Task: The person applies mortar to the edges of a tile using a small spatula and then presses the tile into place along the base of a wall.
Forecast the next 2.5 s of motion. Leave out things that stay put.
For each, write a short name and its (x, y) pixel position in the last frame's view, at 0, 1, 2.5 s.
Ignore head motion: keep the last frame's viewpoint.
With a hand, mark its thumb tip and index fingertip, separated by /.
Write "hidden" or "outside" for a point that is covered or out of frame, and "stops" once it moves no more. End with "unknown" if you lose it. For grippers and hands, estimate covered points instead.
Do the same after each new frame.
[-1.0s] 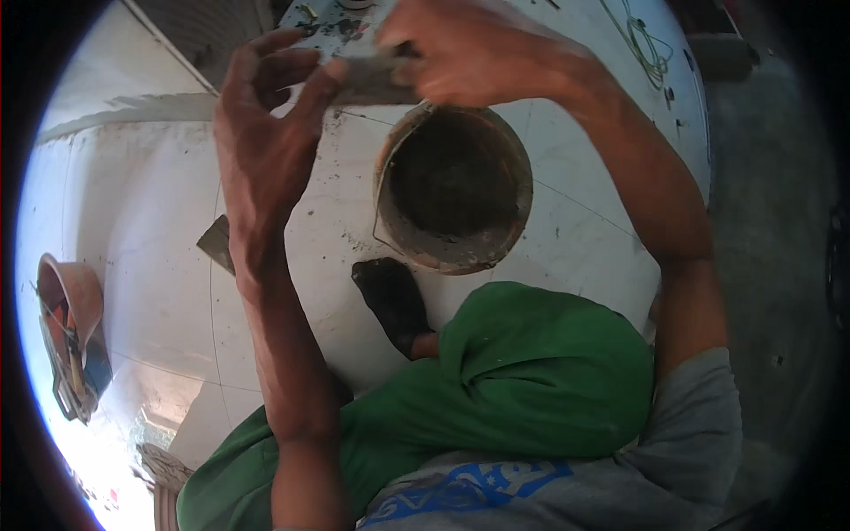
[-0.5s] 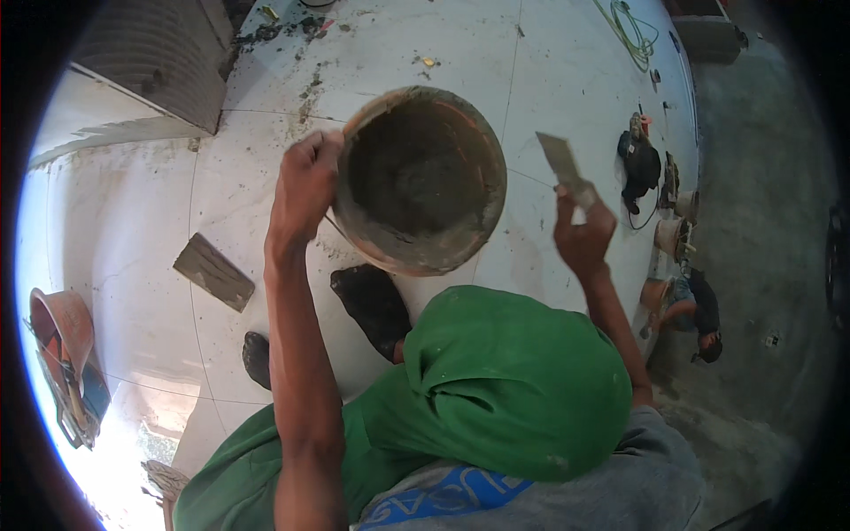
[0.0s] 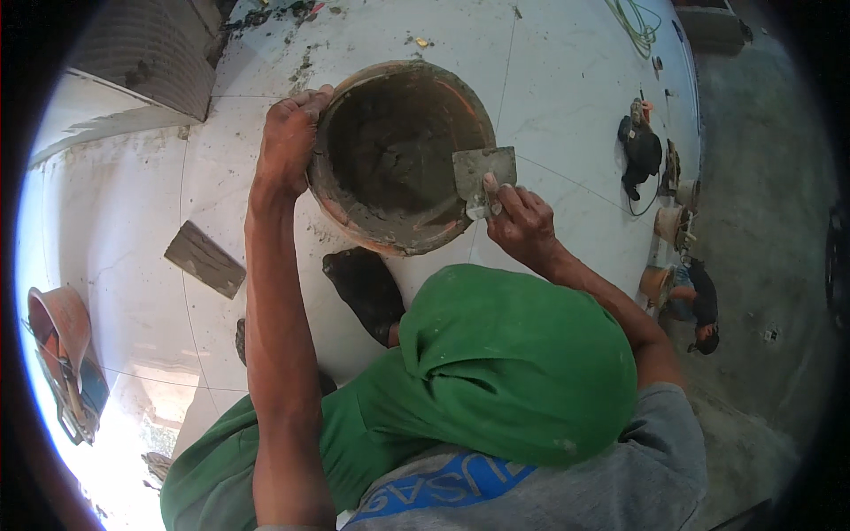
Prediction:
small flat spatula: (483, 179) (505, 131) (583, 136)
left hand: (330, 85)/(347, 101) (336, 91)/(352, 107) (290, 90)/(297, 101)
right hand: (504, 215)/(491, 181) (524, 138)/(510, 135) (591, 148)/(590, 146)

